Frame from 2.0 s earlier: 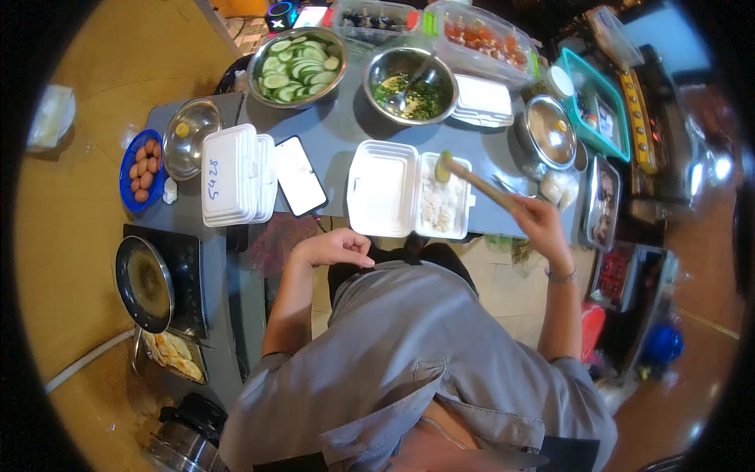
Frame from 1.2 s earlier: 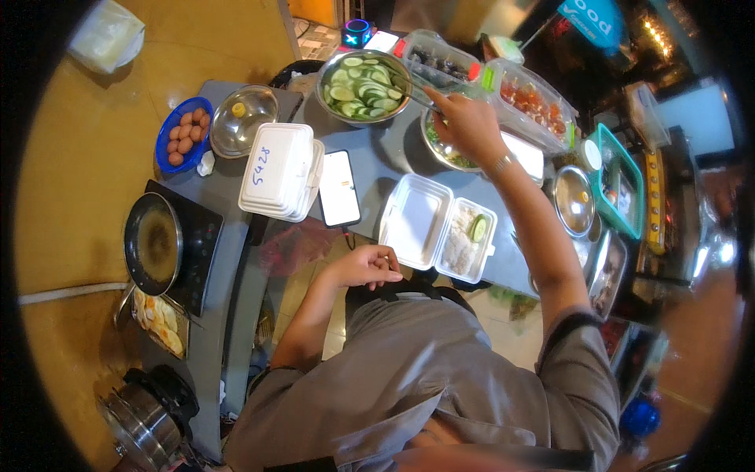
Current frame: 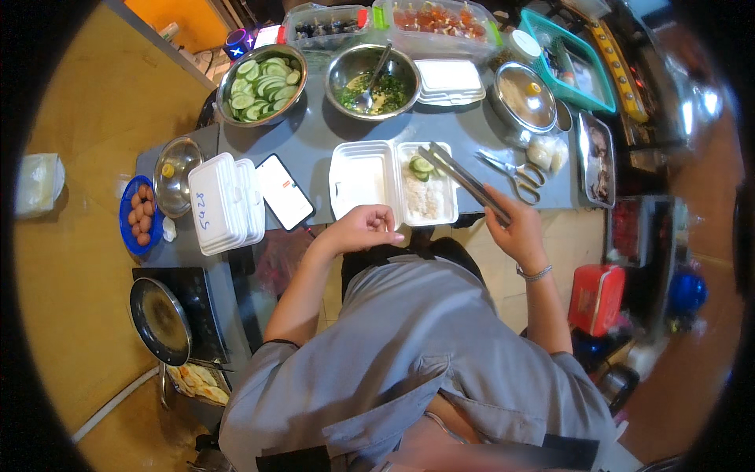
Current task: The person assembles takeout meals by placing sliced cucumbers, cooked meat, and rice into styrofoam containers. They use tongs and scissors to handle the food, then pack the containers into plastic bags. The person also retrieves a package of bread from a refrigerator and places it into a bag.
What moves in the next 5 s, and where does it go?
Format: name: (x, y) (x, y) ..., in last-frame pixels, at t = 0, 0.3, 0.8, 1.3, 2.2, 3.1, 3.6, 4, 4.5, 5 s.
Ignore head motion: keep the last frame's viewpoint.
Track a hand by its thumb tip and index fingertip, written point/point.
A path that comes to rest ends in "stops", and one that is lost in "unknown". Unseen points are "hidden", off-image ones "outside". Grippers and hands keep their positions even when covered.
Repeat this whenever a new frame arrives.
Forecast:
metal tongs: (465, 182) (470, 163) (373, 149) (379, 157) (588, 156) (582, 152) (589, 156) (586, 168) (588, 175) (592, 163)
gold-handled scissors: (516, 175) (516, 175) (516, 175) (516, 175) (603, 228) (621, 200) (616, 184) (617, 183) (613, 178) (605, 194)
left hand: (399, 240)/(384, 237) (409, 237)/(390, 242) (234, 206)/(235, 215) (393, 183)/(401, 178) (587, 166)/(575, 169) (581, 161)/(571, 165) (588, 165)/(576, 163) (582, 171)/(580, 183) (584, 178)/(582, 190) (589, 170)/(586, 178)
right hand: (490, 212)/(487, 189) (494, 197)/(493, 171) (408, 184)/(405, 161) (426, 202)/(422, 173) (600, 239)/(594, 245) (624, 197)/(609, 212) (617, 176)/(608, 194) (619, 179)/(607, 196) (611, 174)/(604, 193) (603, 198)/(593, 211)

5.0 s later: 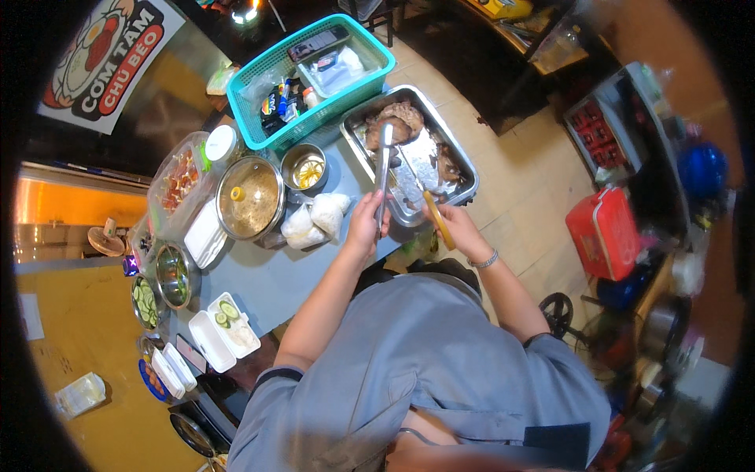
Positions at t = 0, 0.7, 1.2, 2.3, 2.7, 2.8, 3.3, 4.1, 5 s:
metal tongs: (382, 175) (385, 189) (365, 207) (362, 211) (370, 215) (372, 213) (375, 205) (359, 213) (339, 235)
gold-handled scissors: (427, 198) (435, 205) (452, 228) (452, 225) (463, 227) (463, 223) (467, 226) (458, 216) (426, 227)
large grilled pork chop: (389, 131) (394, 140) (394, 178) (398, 187) (409, 199) (411, 197) (407, 183) (394, 185) (360, 187)
left hand: (377, 192)/(388, 198) (379, 219)/(386, 224) (337, 233)/(340, 240) (336, 244)/(342, 248) (338, 239)/(340, 246) (341, 237)/(341, 244) (351, 233)/(355, 241) (344, 251)/(350, 253) (333, 273)/(340, 272)
right hand: (426, 206)/(432, 227) (426, 205)/(428, 232) (449, 231)/(452, 247) (451, 232)/(454, 253) (461, 229)/(462, 255) (460, 226)/(462, 252) (463, 229)/(468, 251) (459, 227)/(466, 241) (431, 239)/(449, 244)

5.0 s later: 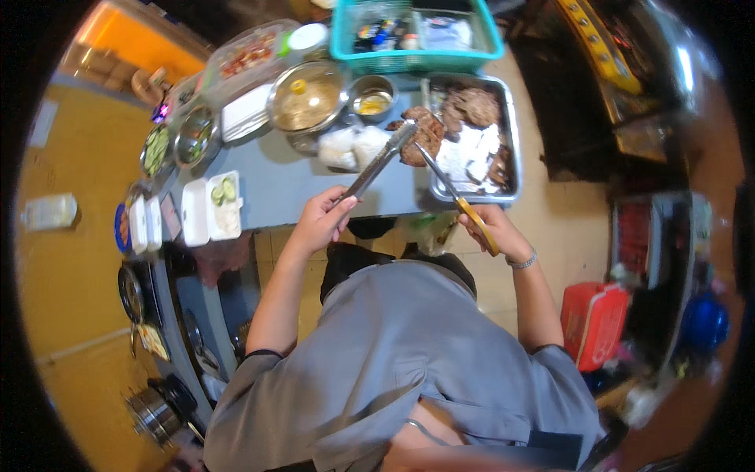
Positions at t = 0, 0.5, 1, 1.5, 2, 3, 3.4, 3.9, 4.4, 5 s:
metal tongs: (375, 168) (228, 247) (198, 246) (434, 153) (433, 150) (404, 158) (402, 143) (429, 163) (428, 157) (433, 193)
gold-handled scissors: (460, 202) (278, 223) (271, 221) (496, 221) (496, 200) (486, 157) (486, 180) (543, 192) (484, 211) (480, 200)
large grilled pork chop: (419, 136) (222, 211) stops
small piece of grilled pork: hidden hidden hidden (452, 117) (452, 117) (440, 136) (441, 117) (484, 170) (480, 159) (474, 148)
left hand: (350, 198)/(356, 202) (232, 262)/(241, 264) (201, 267)/(205, 274) (422, 166)/(420, 181) (427, 161)/(430, 179) (385, 170)/(389, 187) (384, 164)/(392, 183) (391, 172)/(379, 183) (408, 185)/(411, 201) (417, 215)/(420, 231)
right hand: (456, 218)/(468, 234) (280, 233)/(307, 246) (273, 234)/(303, 245) (490, 222)/(482, 249) (498, 204)/(489, 235) (482, 145)/(494, 176) (500, 186)/(471, 217) (550, 218)/(570, 204) (494, 216)/(454, 221) (483, 198)/(459, 219)

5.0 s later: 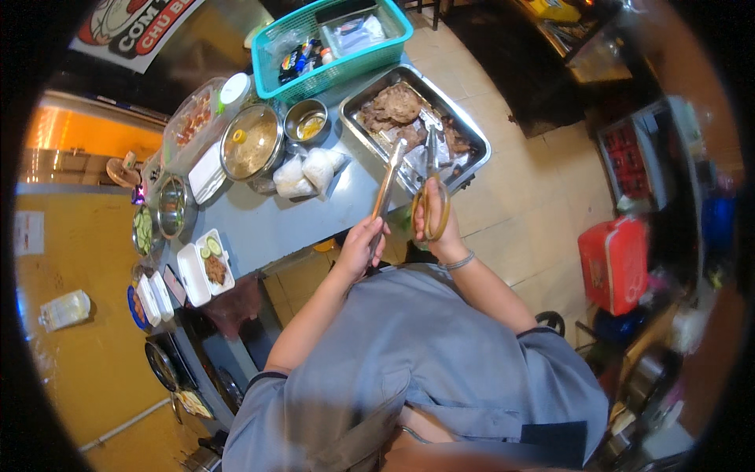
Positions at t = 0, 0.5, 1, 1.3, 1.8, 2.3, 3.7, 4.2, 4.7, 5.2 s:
metal tongs: (385, 192) (237, 278) (220, 303) (236, 269) (253, 221) stops
gold-handled scissors: (432, 183) (353, 203) (251, 270) (286, 212) (271, 211) stops
white styrofoam meal box: (205, 268) (205, 268) (205, 268) (205, 268) (215, 269) (233, 260) (165, 257) (154, 246) (154, 248) (146, 269)
small piece of grilled pork: (413, 135) (216, 237) (213, 258) (209, 262) (209, 262) (209, 262) (209, 262) (209, 262) (209, 262) hidden
metal spoon: hidden hidden (183, 200) (183, 200) (183, 200) (183, 200) (193, 206) (151, 241) (183, 203) (179, 208)
left hand: (376, 218)/(386, 233) (248, 295)/(261, 297) (221, 322)/(233, 327) (237, 293)/(247, 291) (195, 304)/(200, 303) (229, 287)/(234, 288) (159, 280)/(168, 257) (143, 276)/(152, 246) (138, 277)/(148, 248) (135, 293)/(142, 251)
right hand: (434, 180)/(419, 208) (344, 223)/(355, 245) (245, 279)/(270, 286) (288, 228)/(302, 218) (245, 210)/(258, 214) (216, 241)/(225, 233) (193, 201)/(196, 200) (149, 228)/(149, 227) (170, 203)/(182, 199) (151, 287)/(138, 268)

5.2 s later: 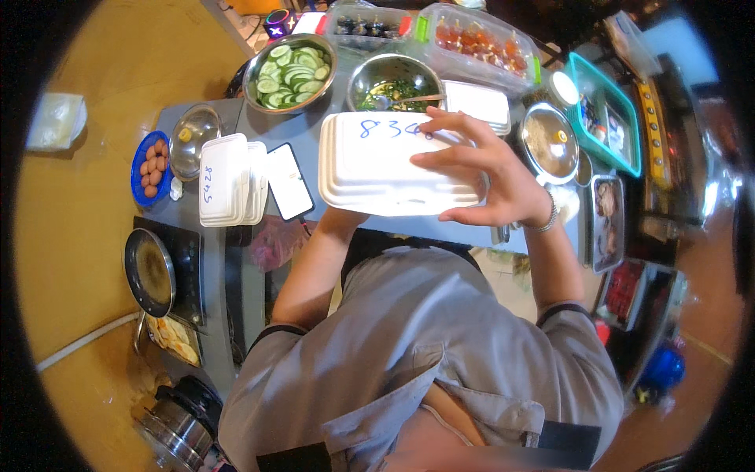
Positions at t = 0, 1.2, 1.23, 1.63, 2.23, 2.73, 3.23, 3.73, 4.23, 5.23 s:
white styrofoam meal box: (399, 163) (425, 196) stops
green plastic bag: hidden hidden hidden hidden hidden (535, 291) (468, 359) (439, 387) (447, 367) (414, 376)
left hand: (318, 180)/(383, 121) (509, 268)/(508, 263) (515, 277)/(514, 275) (499, 243)/(494, 239) (512, 241)/(512, 234) (531, 276)/(526, 279) (454, 335)/(457, 327) (395, 365)/(434, 354) (421, 361)/(423, 355) (395, 371)/(390, 372)
right hand: (450, 221)/(424, 163) (487, 324)/(484, 324) (485, 329)/(482, 328) (467, 378)/(462, 378) (491, 345)/(486, 345) (519, 326)/(527, 319) (501, 379)/(508, 372) (495, 375)/(491, 371) (514, 346)/(518, 347) (431, 375)/(438, 361)

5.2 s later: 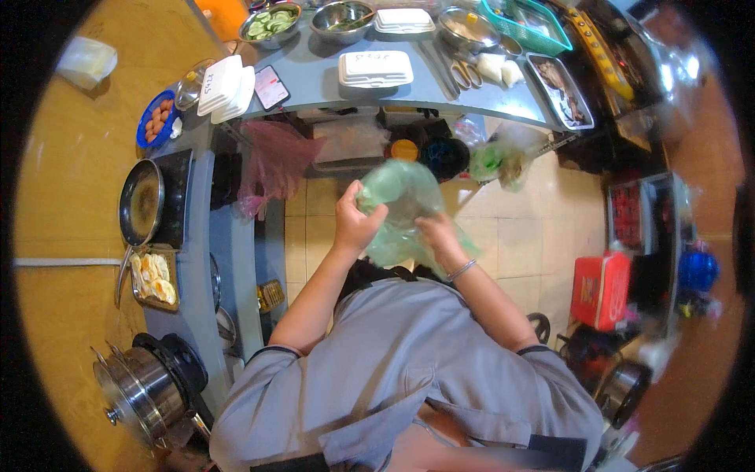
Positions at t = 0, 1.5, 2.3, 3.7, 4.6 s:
white styrofoam meal box: (375, 68) (375, 68) (375, 68) (386, 87) (302, 180)
green plastic bag: (401, 215) (308, 188) (275, 204) (290, 172) (295, 156)
left hand: (375, 200)/(369, 200) (305, 213)/(290, 211) (268, 228)/(254, 220) (271, 189)/(261, 185) (249, 172)/(221, 149)
right hand: (423, 217)/(427, 200) (301, 73)/(300, 73) (277, 97)/(281, 78) (402, 72)/(422, 74) (337, 171)/(324, 144)

